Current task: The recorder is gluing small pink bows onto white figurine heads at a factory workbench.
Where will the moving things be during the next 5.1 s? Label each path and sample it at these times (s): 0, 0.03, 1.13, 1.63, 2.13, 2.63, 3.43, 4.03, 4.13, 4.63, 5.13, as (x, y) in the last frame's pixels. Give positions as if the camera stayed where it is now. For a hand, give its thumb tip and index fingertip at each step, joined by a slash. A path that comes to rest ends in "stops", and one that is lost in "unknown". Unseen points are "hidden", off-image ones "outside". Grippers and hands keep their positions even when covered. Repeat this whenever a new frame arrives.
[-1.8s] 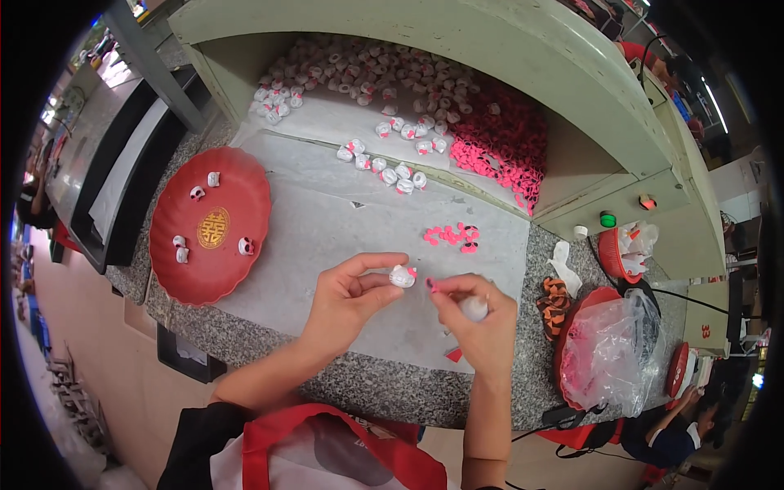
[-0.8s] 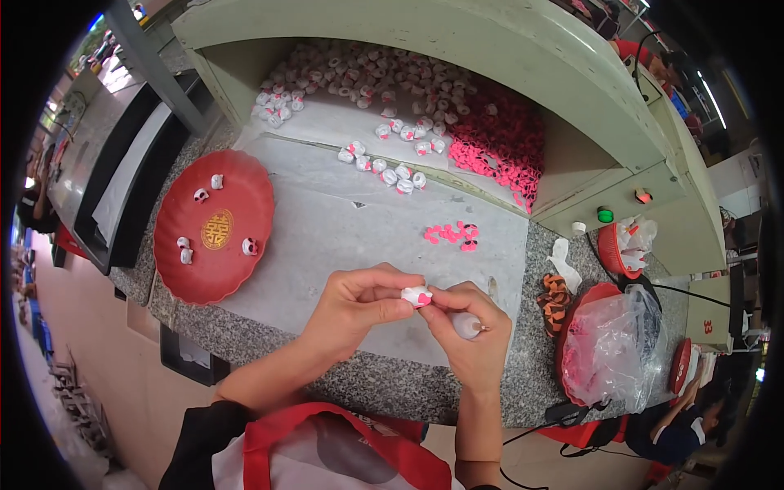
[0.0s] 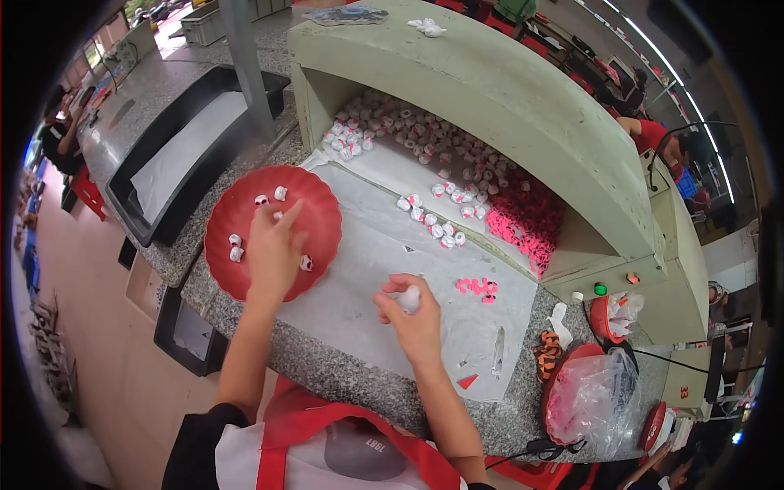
small glue bottle: (409, 299) (417, 301) (493, 375) (493, 373) (497, 378) (500, 377) (464, 290) (495, 326) (497, 326) (492, 324) (478, 328)
white figurine head: (403, 203) (403, 203) (458, 303) (459, 302) (459, 299) (446, 291) (428, 281) (472, 297) (473, 298) (467, 294) (442, 317)
left hand: (313, 233)/(312, 210) (315, 219)/(314, 195) (452, 319)/(460, 289) (448, 315)/(459, 287) (448, 316)/(456, 281) unknown
right hand: (379, 295)/(390, 282) (387, 297)/(400, 281) (482, 371)/(499, 358) (477, 361)/(500, 350) (483, 364)/(503, 353) (485, 365)/(508, 354) (458, 290)/(468, 289) (468, 310)/(477, 305) (468, 309)/(478, 299) (464, 312)/(474, 298) (440, 323)/(451, 306)

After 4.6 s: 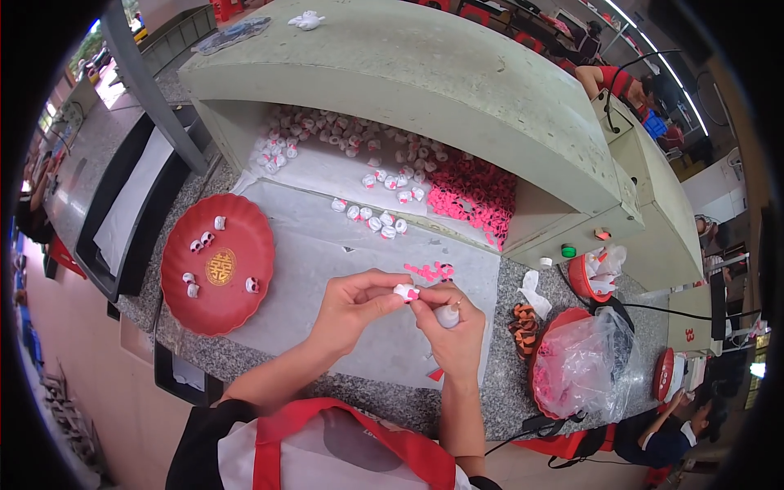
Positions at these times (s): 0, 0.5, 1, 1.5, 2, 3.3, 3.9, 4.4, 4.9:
small glue bottle: (447, 315) (424, 325) (374, 302) (447, 330) (445, 374) (452, 374) (433, 276) (449, 299) (458, 318)
white figurine head: (405, 292) (364, 328) (254, 287) (193, 259) stops
white figurine head: (338, 205) (338, 205) (338, 205) (371, 264) (392, 301) (392, 296) (378, 290) (378, 291) (375, 299)
left hand: (397, 298)/(406, 276) (366, 329)/(368, 306) (265, 249)/(262, 230) (374, 275)/(378, 247) (392, 317)/(393, 282) (383, 316)/(389, 277) (373, 308)/(377, 276) (377, 308)/(379, 275) (372, 316)/(374, 283)
right hand: (415, 307)/(423, 291) (383, 326)/(390, 306) (345, 304)/(357, 291) (433, 334)/(448, 310) (433, 369)/(452, 353) (439, 368)/(457, 352) (425, 275)/(432, 272) (438, 300)/(449, 296) (434, 314)/(438, 308)

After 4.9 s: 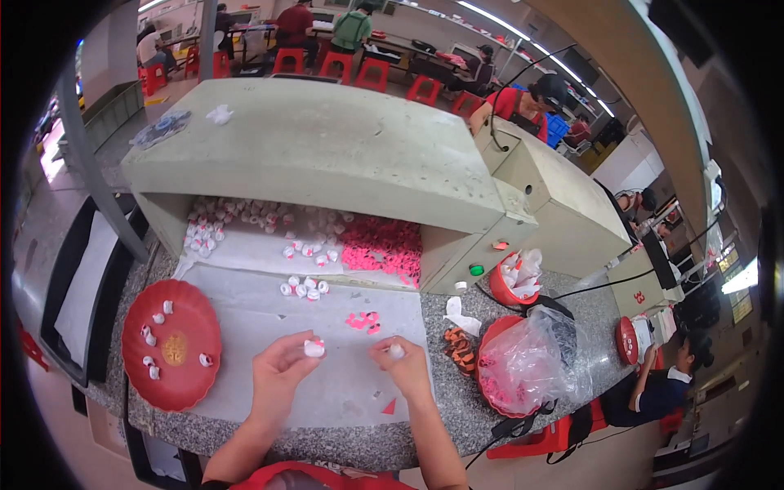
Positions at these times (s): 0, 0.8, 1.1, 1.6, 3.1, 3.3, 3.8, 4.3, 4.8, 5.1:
small glue bottle: (396, 352) (371, 361) (376, 363) (378, 369) (382, 365) (363, 382) (360, 384) (393, 371) (395, 395) (388, 399)
white figurine head: (314, 348) (322, 345) (329, 345) (333, 355) (186, 306) stops
white figurine head: hidden (303, 248) (303, 248) (303, 248) hidden hidden hidden (320, 344) (317, 335) (323, 339)
white figurine head: (289, 251) (289, 251) (289, 251) (289, 251) hidden (240, 288) (222, 284) stops
white figurine head: (298, 245) (298, 245) (298, 245) (298, 245) hidden (262, 275) stops
left hand: (314, 363)/(309, 334) (327, 360)/(329, 337) (329, 356)/(334, 337) (323, 357)/(328, 342) (301, 256)/(306, 245) (306, 269)/(312, 255) (287, 306)/(289, 292) (313, 348)/(320, 323) (322, 348)/(319, 319) (327, 356)/(320, 327)
right hand: (373, 354)/(375, 348) (339, 358)/(342, 341) (346, 359)/(347, 347) (346, 365)/(348, 347) (357, 367)/(366, 349) (341, 382)/(350, 361) (341, 388)/(347, 369) (379, 382)/(392, 355) (387, 401)/(402, 374) (372, 400)/(387, 378)

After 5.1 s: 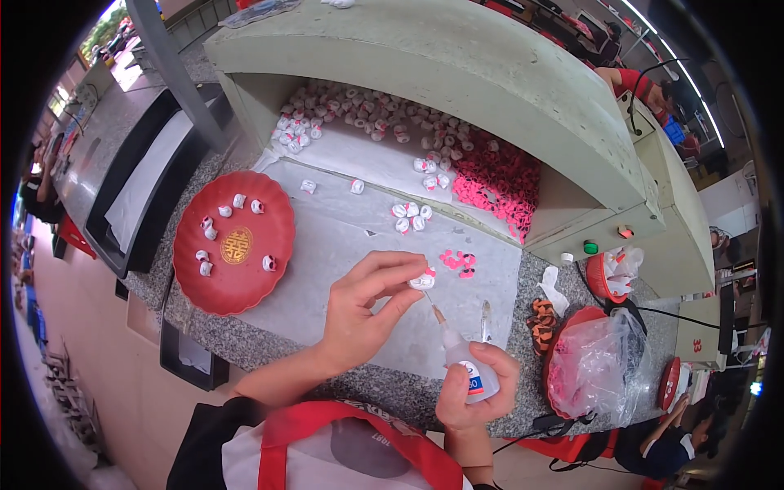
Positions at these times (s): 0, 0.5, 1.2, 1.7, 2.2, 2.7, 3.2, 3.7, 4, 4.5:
small glue bottle: (470, 367) (467, 364) (469, 366) (474, 369) (472, 361) (458, 256) (495, 310) (473, 319) (467, 329) (464, 323)
white figurine head: (421, 279) (422, 287) (419, 286) (420, 289) (416, 284) (389, 278) (410, 292) (418, 296) stops
small pink and black bow: hidden hidden hidden hidden hidden hidden (463, 292) (420, 304) stops
left hand: (414, 297)/(418, 262) (412, 301)/(417, 270) (409, 301)/(414, 271) (410, 307)/(415, 269) (406, 301)/(411, 264) (384, 294)/(387, 262) (403, 307)/(408, 276) (409, 311)/(419, 282) (413, 314)/(425, 288) (407, 308)/(416, 285)
right hand: (452, 363)/(477, 343) (449, 356)/(474, 339) (451, 360)/(472, 342) (456, 364)/(479, 346) (457, 352)/(475, 337) (452, 263)/(458, 259) (458, 299)/(461, 289) (426, 310)/(438, 303) (424, 316)/(438, 298) (426, 315)/(430, 295)

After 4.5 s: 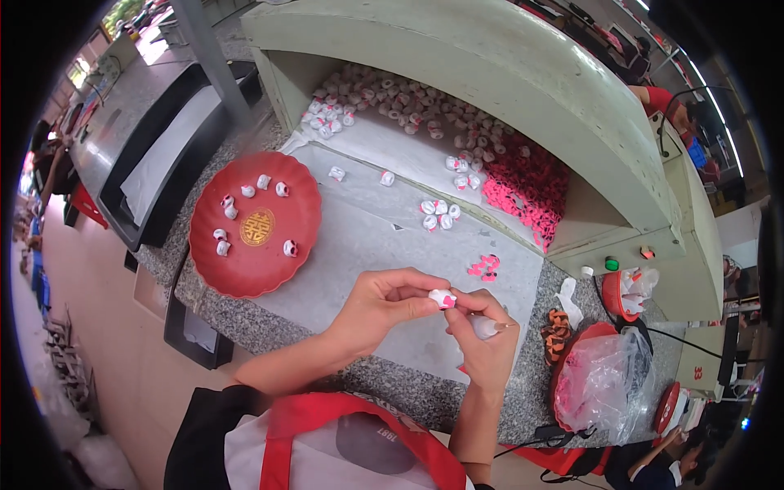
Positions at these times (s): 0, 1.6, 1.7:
small glue bottle: (485, 326) (479, 343) (479, 344)
white figurine head: (442, 298) (243, 185) (243, 185)
white figurine head: (337, 174) (353, 184) (355, 183)
left hand: (430, 306)/(441, 284) (340, 188)/(351, 178) (341, 188)/(352, 177)
right hand: (447, 315)/(454, 295) (451, 338)/(479, 314) (453, 340)/(482, 316)

